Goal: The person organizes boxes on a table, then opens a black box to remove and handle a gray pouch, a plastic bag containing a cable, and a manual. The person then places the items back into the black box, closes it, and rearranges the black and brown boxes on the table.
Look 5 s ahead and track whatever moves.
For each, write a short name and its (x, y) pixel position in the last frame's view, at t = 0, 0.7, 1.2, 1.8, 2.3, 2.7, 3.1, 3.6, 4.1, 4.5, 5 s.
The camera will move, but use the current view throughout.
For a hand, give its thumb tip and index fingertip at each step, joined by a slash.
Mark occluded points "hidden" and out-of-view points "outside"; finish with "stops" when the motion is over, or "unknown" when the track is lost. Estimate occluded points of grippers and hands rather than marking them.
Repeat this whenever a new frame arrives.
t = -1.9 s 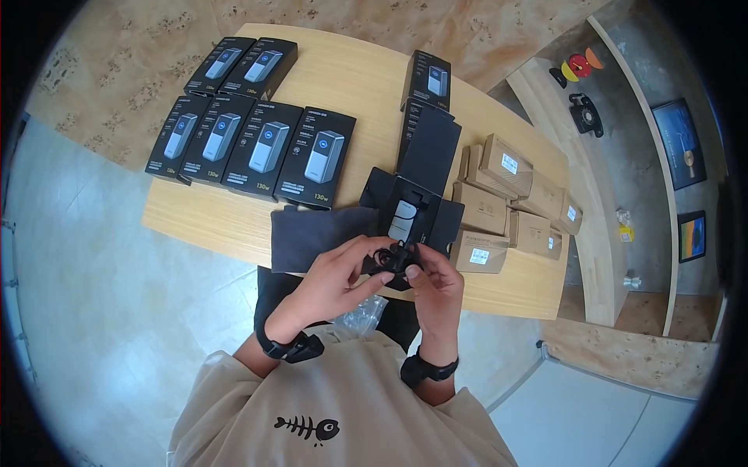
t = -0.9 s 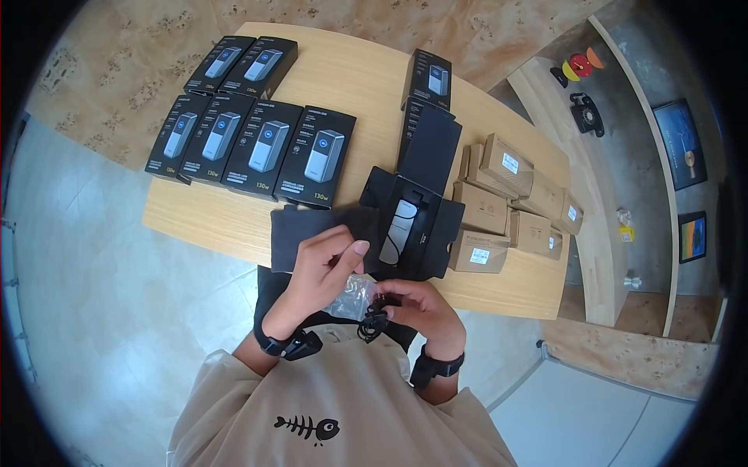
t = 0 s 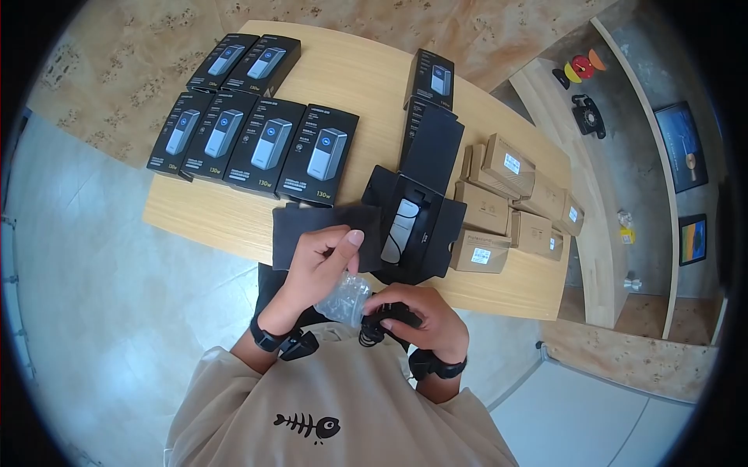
coiled black cable: (381, 322) (389, 310) (396, 294) (399, 278) (401, 271) (397, 276) (399, 278) (396, 275) (397, 275) (393, 271) (388, 267)
clear plastic bag: (345, 299) (365, 267) (359, 260) (362, 254) (363, 251) (355, 246) (357, 248) (362, 246) (371, 252) (376, 258) (377, 261)
left hand: (359, 234)/(354, 266) (372, 295)/(345, 295) (366, 290)/(357, 290) (371, 285)/(366, 280) (375, 280)/(368, 280) (376, 277)/(367, 275) (380, 282)/(370, 282) (382, 284)/(371, 283) (382, 286)/(374, 284) (381, 287)/(373, 289) (375, 275)/(364, 276)
right hand: (386, 325)/(368, 302) (393, 313)/(379, 288) (404, 295)/(393, 271) (406, 283)/(410, 257) (397, 283)/(411, 259) (390, 287)/(401, 261) (400, 284)/(405, 263) (398, 278)/(402, 260) (398, 273)/(409, 253) (398, 273)/(401, 256) (385, 279)/(390, 255)

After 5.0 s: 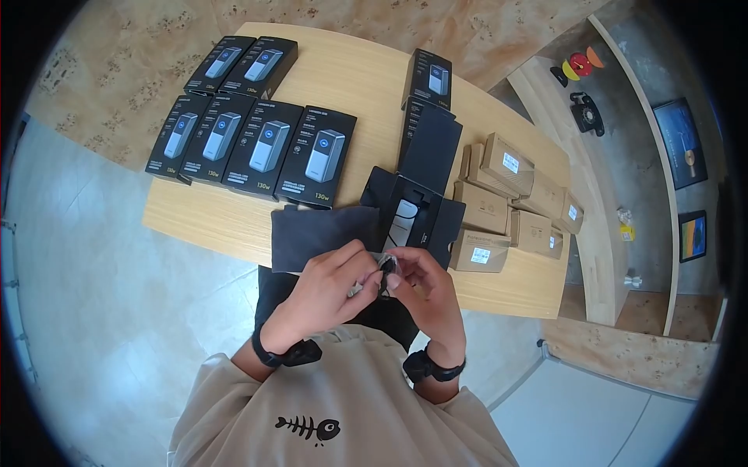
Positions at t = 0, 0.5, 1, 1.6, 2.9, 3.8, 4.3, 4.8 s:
coiled black cable: (387, 269) (384, 273) (381, 275) hidden (355, 292) (295, 261) (347, 279) (422, 300)
clear plastic bag: (376, 263) (373, 265) (371, 263) (374, 279) (356, 284) (293, 249) (344, 266) (421, 291)
left hand: (374, 276)/(364, 277) (374, 286)/(369, 281) (371, 287)/(369, 282) (375, 295)/(370, 296) (346, 274)/(343, 276) (284, 244)/(286, 238) (332, 260)/(335, 254) (408, 266)/(395, 274)
right hand: (384, 281)/(389, 256) (380, 280)/(389, 264) (378, 278)/(386, 264) (370, 276)/(386, 273) (376, 296)/(378, 283) (309, 244)/(314, 245) (361, 279)/(368, 267) (432, 296)/(434, 288)

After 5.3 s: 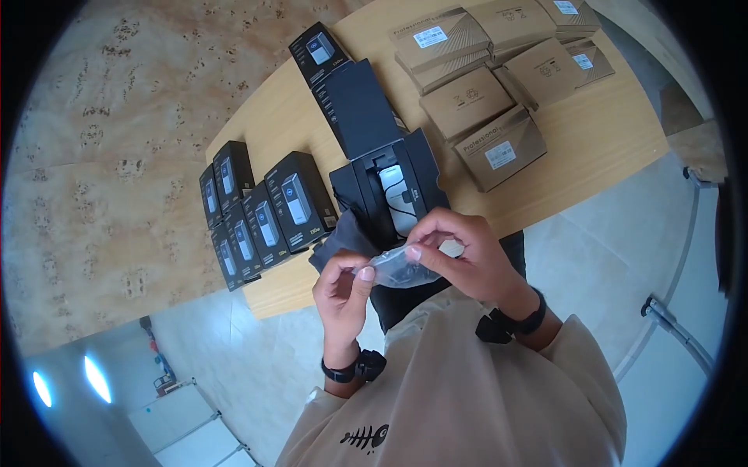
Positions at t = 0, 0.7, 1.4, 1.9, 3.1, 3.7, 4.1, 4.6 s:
coiled black cable: (404, 272) (381, 278) (378, 286) (373, 289) hidden hidden hidden hidden
clear plastic bag: (400, 267) (376, 273) (374, 281) (370, 285) (369, 289) (371, 279) (379, 284) (383, 289)
left hand: (371, 268)/(369, 267) (353, 278)/(351, 281) (346, 281)/(347, 284) (348, 284)/(344, 286) (367, 292)/(360, 287) (355, 290)/(346, 286) (369, 297)/(359, 290) (373, 295)/(363, 291)
right hand: (409, 255)/(412, 246) (388, 261)/(392, 255) (385, 269)/(387, 260) (381, 274)/(385, 266) (368, 293)/(372, 283) (386, 280)/(390, 275) (382, 291)/(385, 285) (377, 300)/(380, 290)

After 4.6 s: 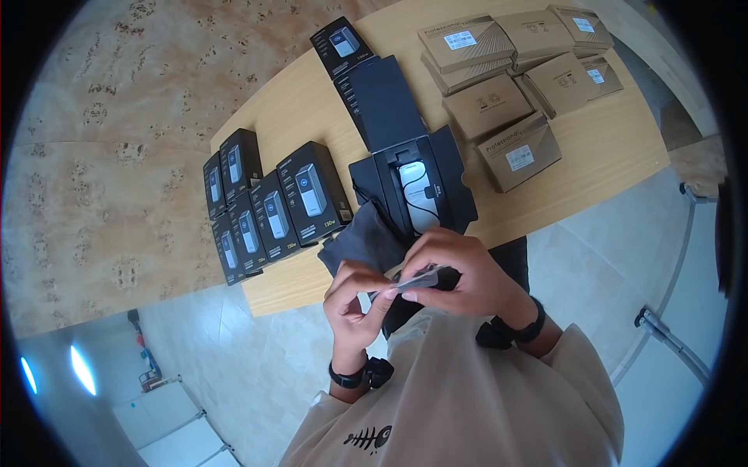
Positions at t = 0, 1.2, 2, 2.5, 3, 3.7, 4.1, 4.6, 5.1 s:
coiled black cable: hidden (465, 246) (404, 246) (398, 252) hidden hidden hidden hidden hidden
clear plastic bag: (411, 280) (464, 237) (403, 237) (396, 245) (377, 259) (368, 265) (357, 276) hidden hidden
gray drawstring pouch: (362, 241) (358, 232) (357, 249) (359, 251) (366, 263) (365, 270) (352, 274) stops
left hand: (398, 288)/(388, 283) (388, 230)/(372, 248) (378, 260)/(373, 270) (382, 263)/(374, 272) (367, 271)/(360, 284) (351, 280)/(349, 294) (333, 279)/(332, 293) stops
right hand: (408, 291)/(412, 280) (488, 215)/(483, 220) (423, 235)/(423, 232) (414, 248)/(418, 244) (391, 277)/(398, 267) (378, 287)/(379, 252) (372, 299)/(365, 261) (368, 308)/(357, 280) (372, 304)/(355, 276)

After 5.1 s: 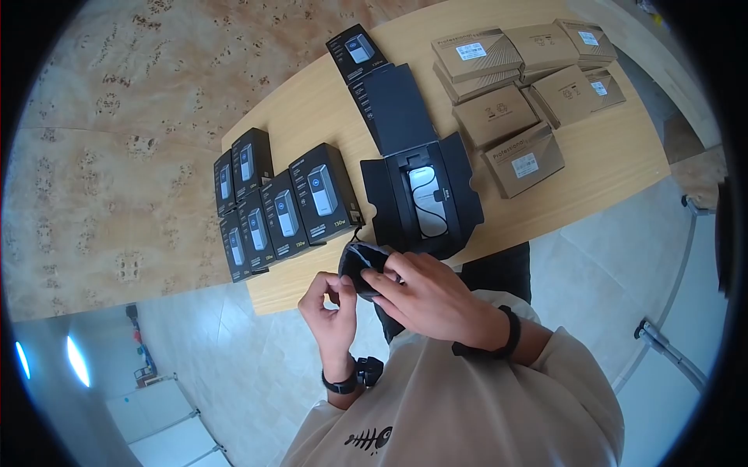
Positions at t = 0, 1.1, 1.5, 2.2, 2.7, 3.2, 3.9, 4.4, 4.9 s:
gray drawstring pouch: (363, 267) (314, 270) (356, 240) (371, 232) stops
white paper manual: (428, 202) (428, 202) (428, 202) (428, 202) (431, 201) (417, 187) (416, 214) (398, 205) (396, 197)
thin black twist tie: (422, 204) (422, 204) (422, 204) (422, 204) (429, 202) (430, 202) (428, 230) (416, 235) (453, 281)
left hand: (345, 276)/(343, 290) (288, 283)/(295, 294) (337, 244)/(342, 246) (420, 210)/(420, 173) (418, 207)/(420, 180) (411, 202)/(396, 194) (404, 226)/(388, 205) (385, 219)/(359, 186) (378, 208)/(362, 190)
right hand: (381, 300)/(366, 271) (386, 298)/(372, 285) (403, 293)/(404, 288) (443, 281)/(454, 280) (444, 277)/(452, 276) (444, 270)/(448, 266) (431, 240)/(433, 209) (432, 243)/(436, 223) (450, 281)/(464, 276)

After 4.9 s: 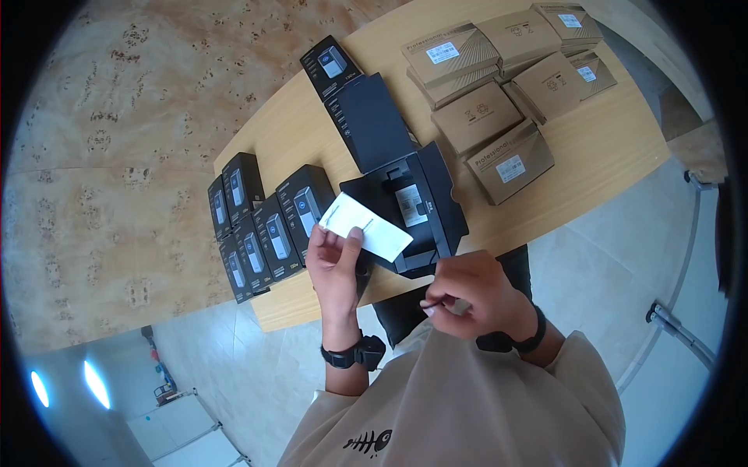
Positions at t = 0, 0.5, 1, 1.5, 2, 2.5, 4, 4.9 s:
white paper manual: (365, 228) (401, 213) (412, 214) stops
thin black twist tie: (430, 305) (428, 315) (424, 318) (418, 279) (422, 257) (432, 260) (405, 245) (446, 260)
left hand: (357, 232)/(340, 215) (394, 212)/(379, 202) (390, 216)/(382, 196) (380, 259)/(420, 240) (407, 272)/(416, 260) (400, 271)/(407, 263) (354, 265)/(366, 269) (419, 273)/(429, 292)
right hand: (427, 305)/(439, 300) (428, 316)/(442, 311) (424, 318)/(440, 312) (423, 288)/(426, 279) (442, 251)/(428, 234) (466, 229)/(451, 223) (454, 249)/(444, 232) (468, 208)/(471, 230)

